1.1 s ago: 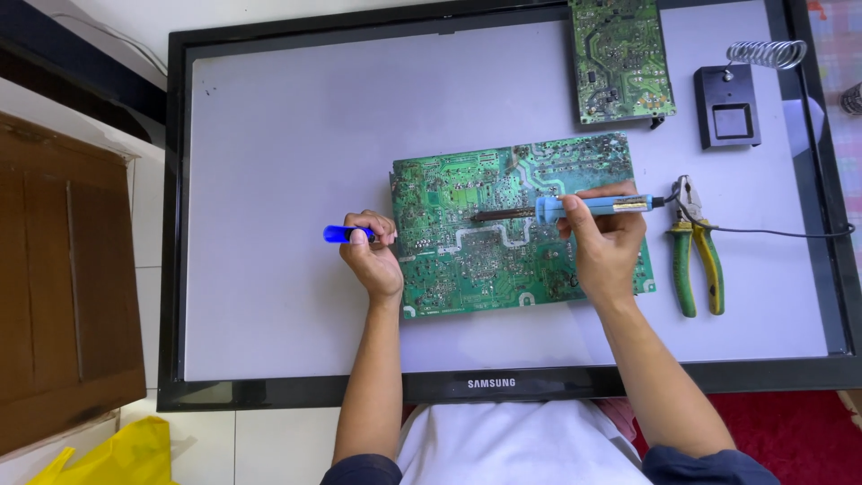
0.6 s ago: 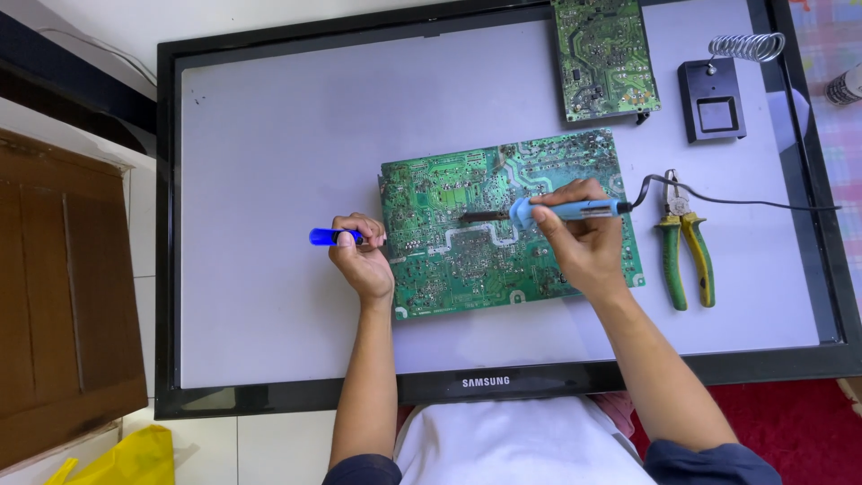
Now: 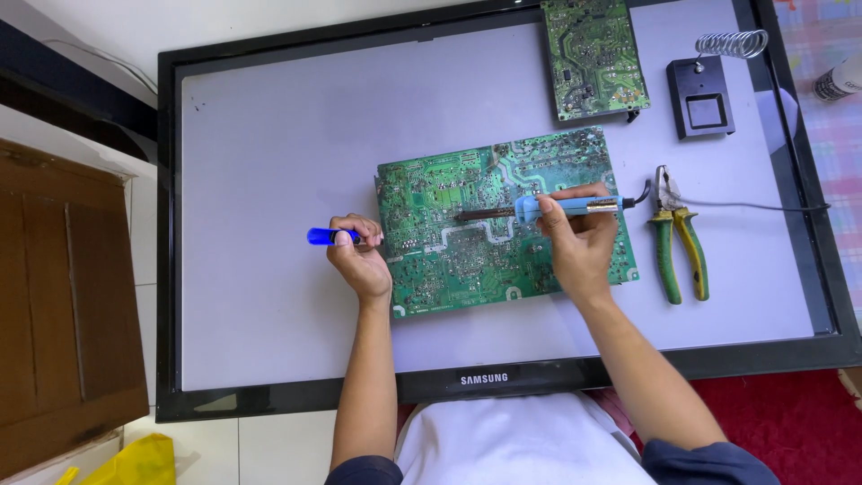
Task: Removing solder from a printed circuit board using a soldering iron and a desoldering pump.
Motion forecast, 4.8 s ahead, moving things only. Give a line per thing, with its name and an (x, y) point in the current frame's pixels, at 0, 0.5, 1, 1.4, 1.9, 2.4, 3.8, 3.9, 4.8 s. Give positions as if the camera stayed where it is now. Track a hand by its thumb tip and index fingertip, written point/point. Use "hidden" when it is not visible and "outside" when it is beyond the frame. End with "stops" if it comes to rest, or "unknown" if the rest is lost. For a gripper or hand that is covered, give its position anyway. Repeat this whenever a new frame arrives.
light blue soldering iron: (536, 207) (538, 206) (555, 209) (576, 199) (559, 204) (529, 193) (545, 185) (542, 177) (522, 160)
blue desoldering pump: (343, 237) (321, 223) (414, 184) (442, 178) (334, 195) (340, 221) (343, 222) (344, 225) (345, 236)
left hand: (341, 228)/(364, 238) (304, 211)/(338, 221) (412, 170)/(434, 187) (455, 180)/(467, 186) (334, 179)/(351, 182) (303, 218)/(358, 228) (344, 209)/(367, 216) (344, 213)/(366, 221) (346, 229)/(366, 234)
right hand: (540, 198)/(554, 198) (540, 193)/(552, 193) (573, 193)/(578, 202) (596, 182)/(601, 190) (566, 188)/(574, 192) (527, 190)/(538, 183) (554, 174)/(560, 171) (549, 166)/(561, 160) (535, 161)/(534, 146)

